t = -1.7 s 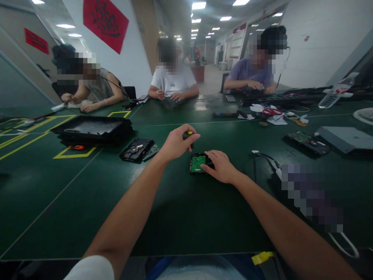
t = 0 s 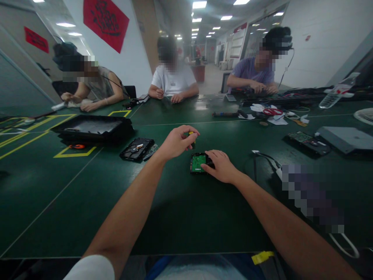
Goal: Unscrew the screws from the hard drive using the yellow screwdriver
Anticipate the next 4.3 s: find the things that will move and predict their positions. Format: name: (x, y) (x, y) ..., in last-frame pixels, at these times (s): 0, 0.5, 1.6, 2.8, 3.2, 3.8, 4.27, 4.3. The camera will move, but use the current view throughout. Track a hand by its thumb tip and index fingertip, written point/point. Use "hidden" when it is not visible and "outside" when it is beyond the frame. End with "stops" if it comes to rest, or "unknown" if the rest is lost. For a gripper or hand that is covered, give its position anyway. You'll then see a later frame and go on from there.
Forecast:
left hand: (198, 134)/(199, 136) (196, 133)/(197, 130) (198, 130)/(197, 136) (194, 128)/(197, 134) (198, 129)/(195, 135) (196, 128)/(198, 135) (198, 130)/(193, 135) (198, 130)/(193, 135)

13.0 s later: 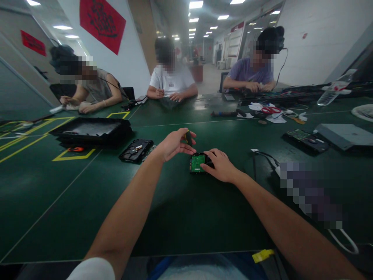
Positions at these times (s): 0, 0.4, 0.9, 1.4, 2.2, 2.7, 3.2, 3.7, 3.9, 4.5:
left hand: (187, 128)/(195, 135) (192, 129)/(194, 135) (195, 130)/(194, 139) (193, 124)/(194, 141) (189, 127)/(194, 142) (189, 125)/(195, 141) (192, 126)/(196, 142) (193, 130)/(194, 142) (194, 131)/(194, 145) (195, 129)/(191, 144)

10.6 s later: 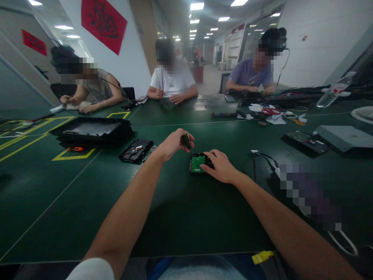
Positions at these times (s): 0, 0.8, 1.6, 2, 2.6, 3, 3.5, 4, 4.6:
left hand: (187, 131)/(194, 139) (194, 132)/(195, 140) (193, 132)/(194, 143) (194, 139)/(199, 144) (189, 133)/(197, 141) (191, 129)/(194, 140) (195, 130)/(198, 144) (188, 124)/(196, 142) (190, 131)/(194, 141)

